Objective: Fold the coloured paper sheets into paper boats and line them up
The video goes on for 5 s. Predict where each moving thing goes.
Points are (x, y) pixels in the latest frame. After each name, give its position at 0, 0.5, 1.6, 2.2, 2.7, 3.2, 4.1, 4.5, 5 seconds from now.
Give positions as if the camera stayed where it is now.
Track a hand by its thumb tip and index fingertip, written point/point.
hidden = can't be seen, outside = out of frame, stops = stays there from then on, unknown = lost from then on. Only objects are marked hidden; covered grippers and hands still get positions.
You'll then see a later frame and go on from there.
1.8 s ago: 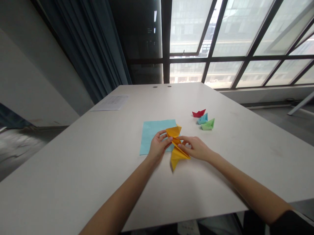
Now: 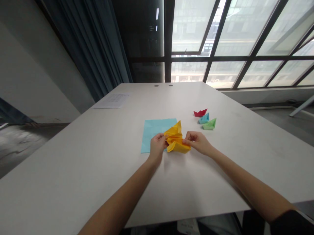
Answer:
yellow origami paper: (176, 139) (179, 143) (176, 137) (175, 137) (184, 141) (186, 141) (179, 141) (177, 136) (166, 133)
left hand: (169, 135)/(168, 137) (174, 136)/(169, 137) (167, 134)/(162, 134) (163, 133)/(160, 132) (172, 136)/(164, 133) (178, 142)/(175, 141) (155, 128)/(159, 128) (166, 132)/(154, 122) (151, 130)/(144, 123)
right hand: (182, 142)/(188, 144) (182, 141)/(181, 139) (184, 135)/(184, 136) (190, 135)/(189, 135) (190, 130)/(188, 131) (191, 129)/(187, 129) (193, 130)/(189, 131) (192, 128)/(190, 127) (185, 131)/(182, 131)

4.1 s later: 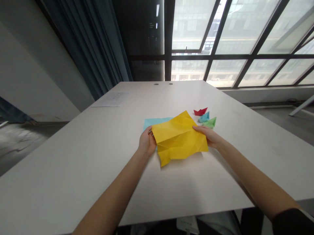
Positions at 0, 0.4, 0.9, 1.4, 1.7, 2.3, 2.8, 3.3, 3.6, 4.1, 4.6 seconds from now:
yellow origami paper: (179, 137) (177, 133) (165, 130) (165, 132) (165, 131) (161, 125) stops
green origami paper: (210, 123) (210, 123) (210, 123) (210, 123) (210, 123) (210, 122) (211, 115) (174, 131) (176, 137) (177, 143) (179, 138)
left hand: (154, 126)/(158, 126) (166, 129)/(153, 120) (150, 128)/(144, 121) (149, 132)/(149, 131) (155, 134)/(156, 135) (170, 144)/(163, 131) (170, 144)/(163, 131) (170, 131)/(168, 125) (171, 134)/(169, 127) (171, 139)/(174, 132) (171, 142)/(175, 134)
right hand: (193, 128)/(189, 129) (192, 126)/(190, 125) (184, 129)/(182, 129) (180, 134)/(177, 131) (179, 137)/(176, 133) (203, 125)/(205, 119) (207, 119)/(208, 119) (180, 147)/(180, 145) (180, 138)/(180, 137) (181, 138)/(181, 140) (190, 124)/(191, 126)

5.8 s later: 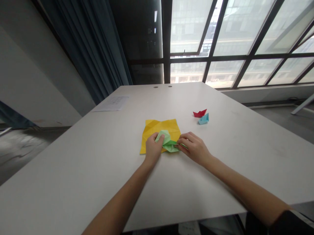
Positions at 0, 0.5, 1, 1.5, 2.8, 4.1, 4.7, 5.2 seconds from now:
green origami paper: (168, 142) (165, 139) (172, 146) (176, 149) (175, 135) (175, 135) (176, 126) (173, 136)
left hand: (164, 135)/(163, 139) (151, 132)/(151, 132) (161, 131)/(162, 133) (169, 134)/(167, 135) (167, 139)/(165, 136) (173, 138)/(172, 139) (155, 133)/(154, 133) (145, 131)/(145, 132)
right hand: (178, 145)/(178, 146) (182, 149)/(179, 149) (187, 139)/(186, 140) (178, 149)/(175, 144) (184, 135)/(185, 138) (185, 136)/(184, 133) (197, 126)/(197, 126) (195, 124)/(195, 125)

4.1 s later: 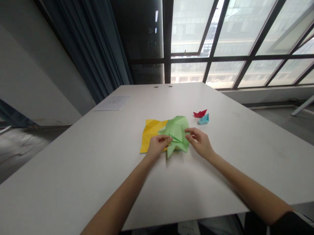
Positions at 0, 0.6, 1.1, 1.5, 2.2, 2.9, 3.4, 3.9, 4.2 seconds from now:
green origami paper: (176, 134) (177, 125) (174, 135) (165, 133) (164, 136) (162, 131) stops
blue origami paper: (204, 119) (204, 119) (204, 119) (204, 119) (204, 119) (204, 119) (208, 120) (179, 127) (175, 139)
left hand: (173, 138)/(172, 139) (155, 133)/(155, 132) (146, 131)/(145, 131) (149, 130)/(143, 128) (148, 140)/(152, 135) (171, 150)/(168, 137) (171, 149)/(168, 137) (168, 138)/(167, 132) (170, 135)/(166, 128)
right hand: (185, 136)/(184, 132) (197, 126)/(197, 126) (195, 124)/(195, 125) (180, 117)/(180, 119) (177, 133)/(173, 131) (184, 129)/(183, 124) (203, 124)/(203, 124) (188, 134)/(181, 134) (181, 147)/(178, 147)

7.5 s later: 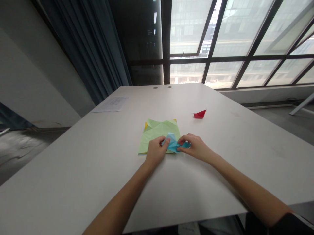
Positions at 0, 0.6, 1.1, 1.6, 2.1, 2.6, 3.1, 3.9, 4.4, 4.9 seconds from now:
blue origami paper: (174, 144) (171, 137) (165, 132) (178, 145) (181, 152) (182, 144) (177, 136) (176, 134) (173, 131) (179, 134)
left hand: (170, 140)/(168, 146) (162, 135)/(162, 141) (150, 129)/(150, 132) (168, 135)/(167, 140) (173, 139)/(172, 145) (173, 140)/(172, 139) (167, 134)/(164, 134) (163, 134)/(160, 133) (159, 133)/(157, 133) (167, 139)/(166, 135)
right hand: (178, 149)/(179, 146) (184, 145)/(183, 145) (185, 144)/(183, 143) (184, 139)/(182, 136) (184, 148)/(178, 146) (186, 137)/(184, 131) (187, 134)/(186, 133) (193, 128)/(191, 130) (190, 136)/(184, 126) (186, 134)/(184, 131)

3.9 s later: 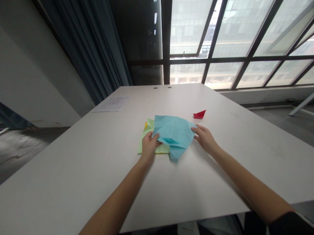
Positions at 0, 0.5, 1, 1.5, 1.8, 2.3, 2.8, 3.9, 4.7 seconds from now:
blue origami paper: (175, 134) (172, 131) (178, 133) (178, 134) (185, 131) (193, 133) (189, 137) (162, 137) (162, 137)
left hand: (161, 134)/(159, 133) (158, 133)/(156, 133) (165, 139)/(165, 135) (173, 145)/(173, 145) (170, 143)/(172, 143) (161, 134)/(165, 137) (170, 137)/(170, 140) (147, 138)/(151, 133) (165, 147)/(157, 134)
right hand: (191, 128)/(190, 130) (188, 136)/(183, 126) (184, 133)/(183, 131) (184, 133)/(183, 131) (192, 129)/(190, 127) (196, 127)/(193, 126) (187, 127)/(182, 129) (176, 138)/(173, 132) (178, 136)/(178, 128)

